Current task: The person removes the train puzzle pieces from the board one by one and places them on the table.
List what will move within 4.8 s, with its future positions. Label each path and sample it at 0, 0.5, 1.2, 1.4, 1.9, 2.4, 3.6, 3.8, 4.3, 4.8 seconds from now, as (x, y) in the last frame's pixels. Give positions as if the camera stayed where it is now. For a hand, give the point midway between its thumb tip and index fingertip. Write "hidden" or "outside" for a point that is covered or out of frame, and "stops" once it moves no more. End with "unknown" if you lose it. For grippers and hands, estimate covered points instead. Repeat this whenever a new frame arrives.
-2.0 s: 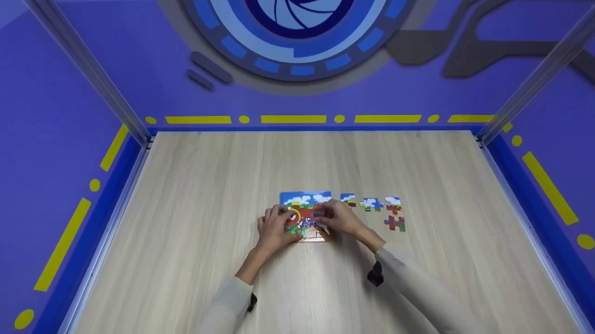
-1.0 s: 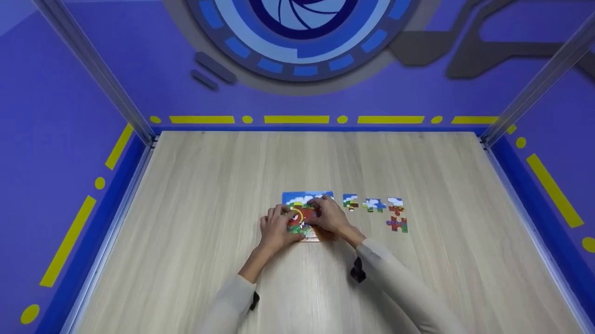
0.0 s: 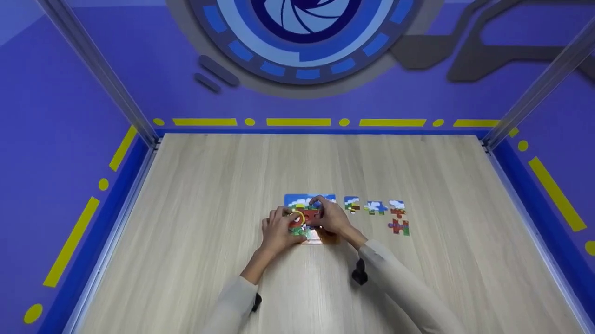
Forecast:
red train body puzzle piece: (311, 216) (312, 219) (327, 223) (333, 224) (349, 229) (367, 227) (376, 226) stops
right hand: (312, 216) (316, 214) (331, 220) (337, 222) (351, 227) (370, 225) (379, 227) (379, 226) (359, 225) (321, 223)

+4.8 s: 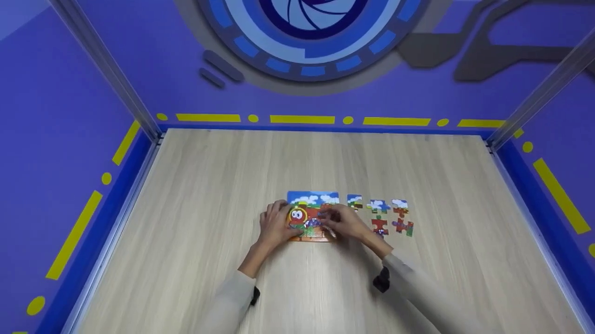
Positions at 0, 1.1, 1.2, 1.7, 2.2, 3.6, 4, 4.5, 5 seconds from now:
train face puzzle piece: (297, 215) (298, 214) (298, 214) (298, 214) (300, 213) (356, 218) stops
right hand: (324, 220) (307, 217) (307, 217) (307, 216) (311, 215) (364, 220) stops

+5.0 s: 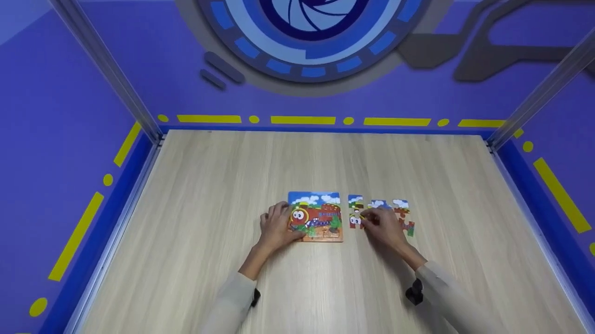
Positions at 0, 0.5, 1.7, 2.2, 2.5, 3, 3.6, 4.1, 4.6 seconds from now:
cactus and sand corner puzzle piece: (334, 232) (334, 232) (331, 230) (331, 230) (331, 228) (333, 227) (358, 230) (384, 237) (397, 241)
left hand: (303, 223) (304, 221) (320, 234) stops
right hand: (365, 221) (359, 223) (332, 226) (333, 225) (333, 227) (333, 227) (359, 227) (386, 235) (398, 240)

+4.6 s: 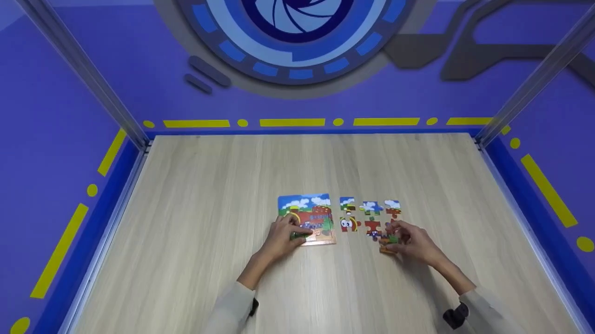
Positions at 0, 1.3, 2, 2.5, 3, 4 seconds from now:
cactus and sand corner puzzle piece: (390, 243) (400, 249) stops
left hand: (312, 238) (312, 238) (302, 233) stops
right hand: (390, 241) (400, 248) (382, 234) (341, 232) (312, 235) (311, 235)

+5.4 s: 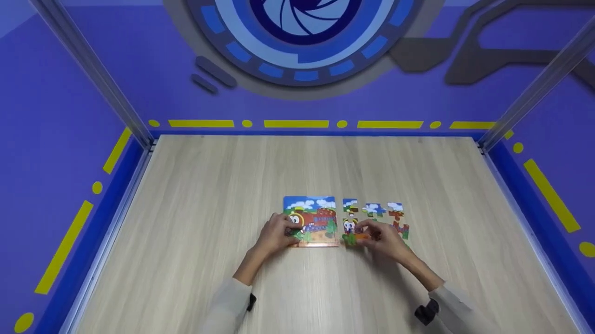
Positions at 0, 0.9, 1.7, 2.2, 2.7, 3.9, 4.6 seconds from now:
green and orange edge puzzle piece: (355, 238) (377, 248) stops
right hand: (359, 239) (382, 248) (383, 250) (380, 247) (356, 240) (302, 237) (303, 237)

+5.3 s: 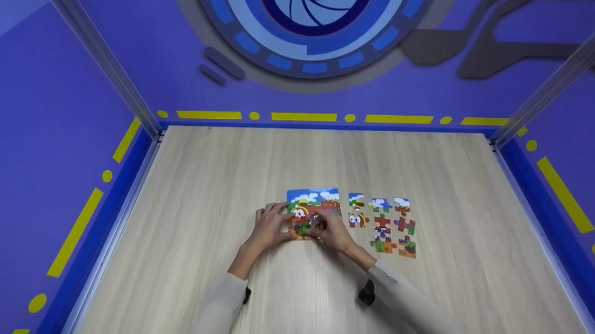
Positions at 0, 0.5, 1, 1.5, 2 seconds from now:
green cactus corner puzzle piece: (303, 228) (326, 228) (342, 235) (349, 241) (355, 242)
right hand: (311, 229) (334, 228) (350, 236) (357, 243) (362, 243)

